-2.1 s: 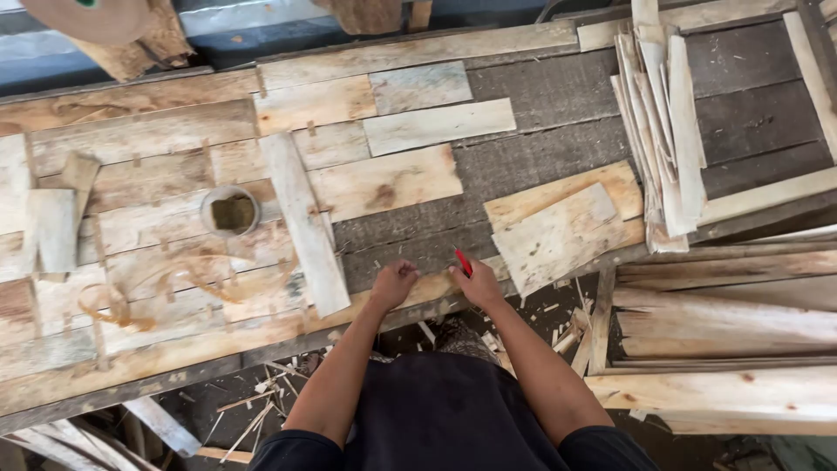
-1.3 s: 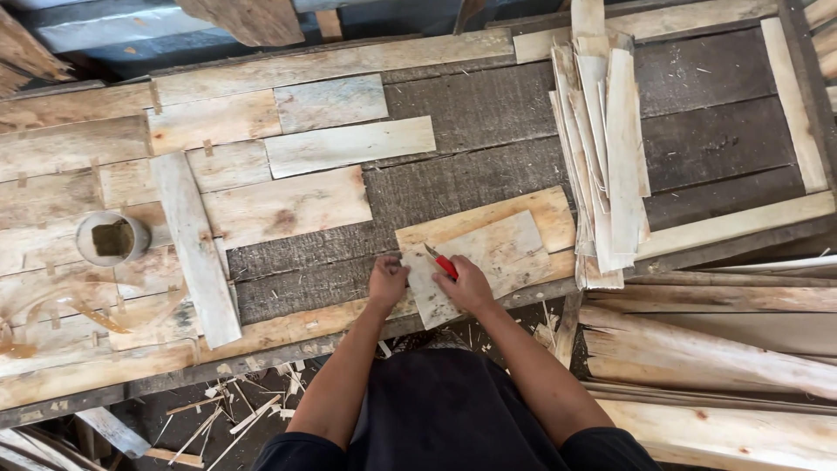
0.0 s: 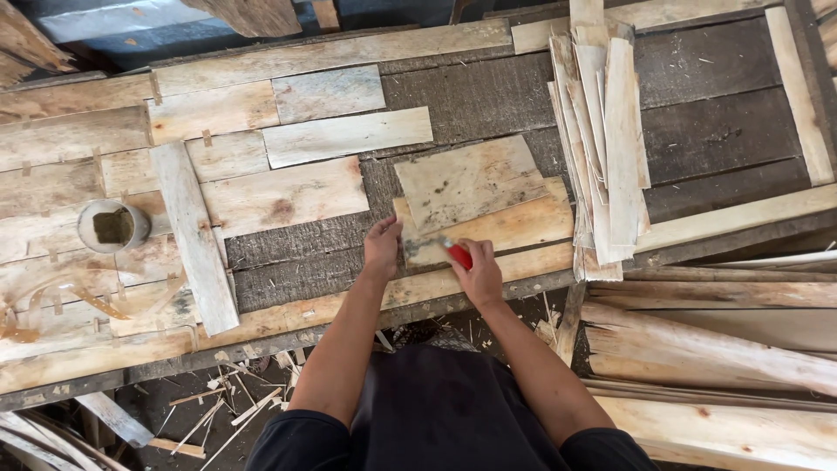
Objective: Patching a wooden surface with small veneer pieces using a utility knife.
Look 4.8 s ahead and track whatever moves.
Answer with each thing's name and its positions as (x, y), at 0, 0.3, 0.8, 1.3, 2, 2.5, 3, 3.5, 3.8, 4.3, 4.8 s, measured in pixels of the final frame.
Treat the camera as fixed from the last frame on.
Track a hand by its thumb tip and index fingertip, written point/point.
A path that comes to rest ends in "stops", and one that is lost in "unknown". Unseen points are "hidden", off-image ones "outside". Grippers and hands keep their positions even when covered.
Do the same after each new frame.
red utility knife: (459, 255) (460, 231) (440, 250) (353, 263) (287, 266) (340, 254) (328, 262) (329, 257) stops
long pale veneer strip: (195, 237) (195, 237) (195, 237) (195, 250) (210, 242) (276, 255) (304, 269) (302, 269) (303, 275) (303, 262) (306, 256)
left hand: (400, 224)/(398, 219) (386, 224)/(396, 222) (380, 250)/(377, 250) (262, 283)/(238, 282) (237, 274)/(245, 285) (274, 269)/(279, 262) (296, 271)/(298, 271) (292, 272)/(296, 271) (296, 273)/(292, 256) (300, 285)/(295, 247) (299, 282)/(294, 254)
right hand: (449, 262)/(463, 240) (452, 235)/(464, 217) (437, 255)/(442, 251) (344, 265)/(354, 264) (272, 268)/(277, 263) (324, 260)/(338, 261) (322, 271)/(327, 247) (321, 264)/(333, 250) (325, 257)/(342, 254) (319, 275)/(331, 239) (334, 275)/(330, 234)

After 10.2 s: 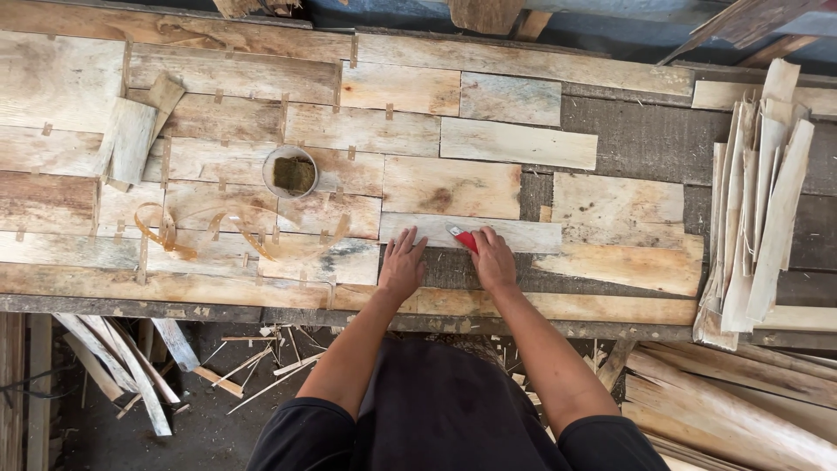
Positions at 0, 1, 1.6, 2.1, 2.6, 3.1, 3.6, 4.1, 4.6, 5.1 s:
red utility knife: (464, 239) (460, 234) (445, 226) (447, 227) (447, 228) (423, 209) (417, 198) (416, 197) (434, 210) (430, 229)
left hand: (421, 264)/(425, 237) (379, 245)/(376, 225) (378, 243)/(374, 225) (378, 242)/(373, 227) (378, 242)/(375, 228) (380, 241)/(374, 227) (381, 241)/(375, 224) (383, 222)/(394, 203) (375, 212)/(394, 202) (374, 213)/(392, 201)
right hand: (471, 254)/(475, 232) (462, 250)/(471, 232) (445, 254)/(455, 216) (448, 252)/(457, 217) (448, 252)/(457, 218) (420, 226)/(431, 196) (411, 208)/(425, 189) (409, 209)/(425, 187) (421, 226)/(438, 208) (428, 257)/(436, 216)

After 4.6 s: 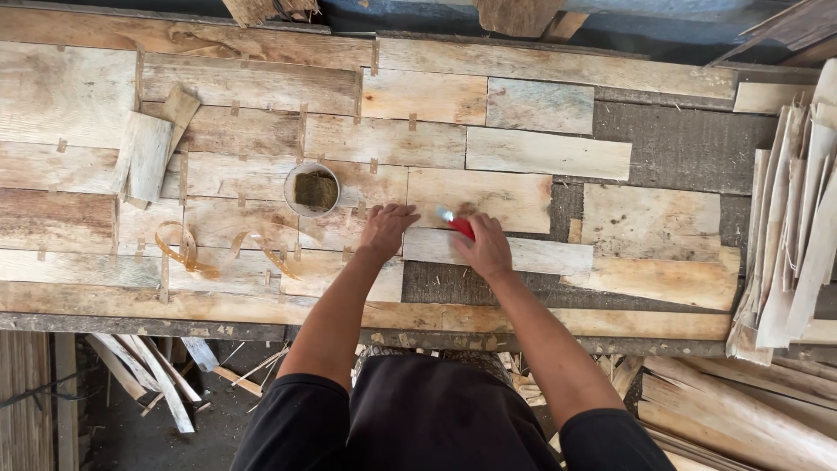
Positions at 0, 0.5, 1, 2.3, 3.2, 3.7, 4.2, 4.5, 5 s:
red utility knife: (460, 225) (456, 244) stops
right hand: (447, 242)/(464, 222) (453, 273)/(461, 231) (452, 272)/(460, 229) (451, 267)/(458, 226) (451, 264)/(458, 226) (449, 265)/(453, 231) (437, 258)/(454, 232) stops

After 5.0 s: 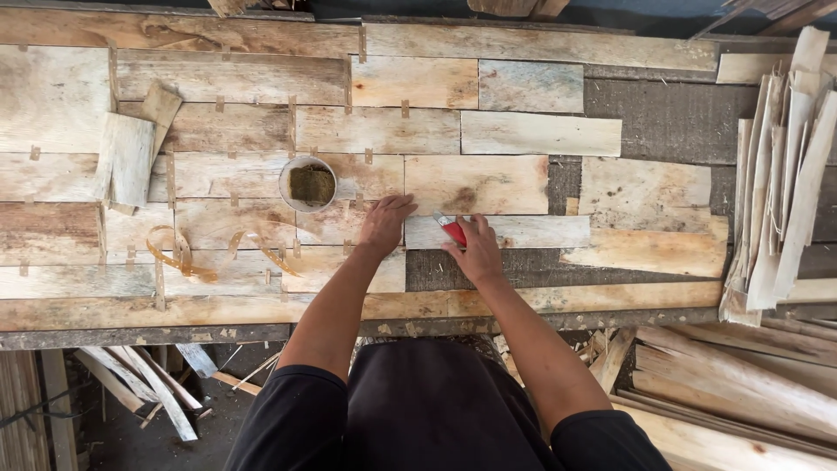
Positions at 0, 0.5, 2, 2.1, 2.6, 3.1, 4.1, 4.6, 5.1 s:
red utility knife: (452, 230) (454, 235) (516, 197) (510, 207) (495, 228) (493, 230) (466, 244) stops
long pale veneer strip: (497, 232) (497, 232) (401, 229) (381, 235) (374, 242) (369, 238) (363, 242) stops
left hand: (395, 220)/(415, 205) (397, 209)/(412, 198) (422, 205)/(427, 199) (416, 216)/(421, 209) (406, 230)/(414, 223) (443, 259)/(443, 229) (432, 251)/(444, 223) (435, 251)/(446, 222) (438, 251)/(446, 223)
right hand: (442, 247)/(461, 218) (454, 259)/(459, 221) (504, 201)/(494, 205) (498, 213)/(487, 214) (486, 237)/(483, 232) (485, 239)/(486, 234) (462, 257)/(477, 227) (458, 253)/(474, 225) (454, 258)/(473, 226)

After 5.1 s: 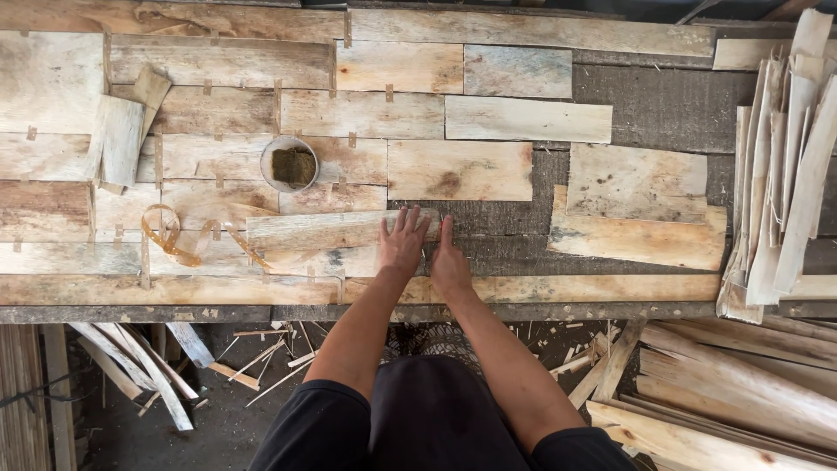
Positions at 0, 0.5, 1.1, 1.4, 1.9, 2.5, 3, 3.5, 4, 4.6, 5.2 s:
right hand: (435, 248)/(455, 216) (435, 249)/(452, 218) (435, 254)/(452, 221) (434, 257)/(451, 225) (434, 267)/(450, 233) (446, 258)/(459, 230) (441, 237)/(450, 209) (438, 238)/(449, 210) (438, 247)/(449, 217) (438, 265)/(448, 233) (439, 281)/(450, 252)

